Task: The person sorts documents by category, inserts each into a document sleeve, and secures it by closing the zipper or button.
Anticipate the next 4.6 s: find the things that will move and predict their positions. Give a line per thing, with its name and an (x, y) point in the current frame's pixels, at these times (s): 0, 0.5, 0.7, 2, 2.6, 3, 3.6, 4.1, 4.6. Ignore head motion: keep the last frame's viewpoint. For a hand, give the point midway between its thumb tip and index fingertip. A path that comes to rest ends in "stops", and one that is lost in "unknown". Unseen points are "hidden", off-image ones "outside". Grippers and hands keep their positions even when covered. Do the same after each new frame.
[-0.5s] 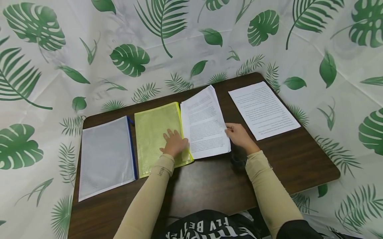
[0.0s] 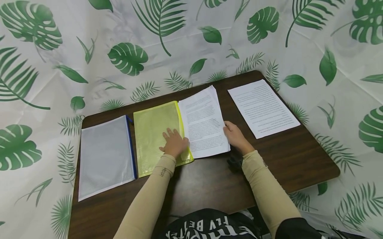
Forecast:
stack of printed white papers: (203, 123) (202, 122) (202, 123) (200, 121) (197, 124) (194, 124) (191, 126) stops
right hand: (224, 124) (221, 125) (222, 126) (220, 122) (217, 121) (213, 120) stops

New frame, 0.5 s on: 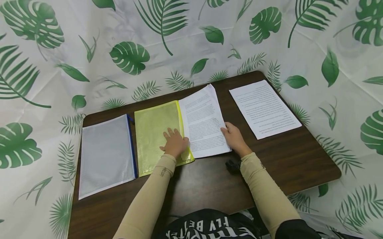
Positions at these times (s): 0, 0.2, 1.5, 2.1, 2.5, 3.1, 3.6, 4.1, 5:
stack of printed white papers: (203, 122) (204, 123) (201, 121) (198, 124) (195, 124) (192, 125) (192, 127) stops
right hand: (223, 126) (223, 126) (221, 123) (218, 121) (214, 120) stops

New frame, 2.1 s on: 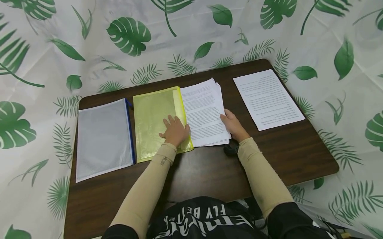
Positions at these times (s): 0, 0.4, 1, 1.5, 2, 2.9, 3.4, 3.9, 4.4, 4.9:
stack of printed white papers: (200, 114) (196, 113) (193, 115) (194, 116) (192, 117) (192, 119) (191, 119) (188, 120) stops
right hand: (221, 111) (217, 111) (217, 110) (216, 109) (215, 110) (215, 110) (216, 112) (213, 113) (211, 114) (210, 114)

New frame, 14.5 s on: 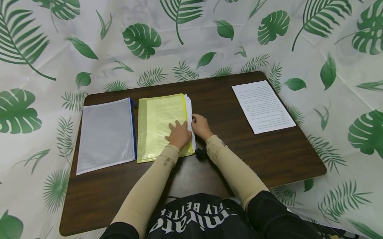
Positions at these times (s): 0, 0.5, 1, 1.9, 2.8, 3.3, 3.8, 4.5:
stack of printed white papers: (171, 124) (171, 125) (169, 127) (167, 129) (167, 129) (167, 129) (167, 129) (174, 140)
yellow zipper document sleeve: (165, 127) (165, 128) (166, 128) (167, 130) (167, 130) (164, 133) (165, 132) (170, 140)
left hand: (189, 126) (190, 129) (192, 130) (190, 130) (190, 137) (190, 137) (187, 126) (186, 105)
right hand: (193, 118) (193, 119) (191, 120) (195, 118) (184, 100) (188, 99) (189, 105) (189, 110)

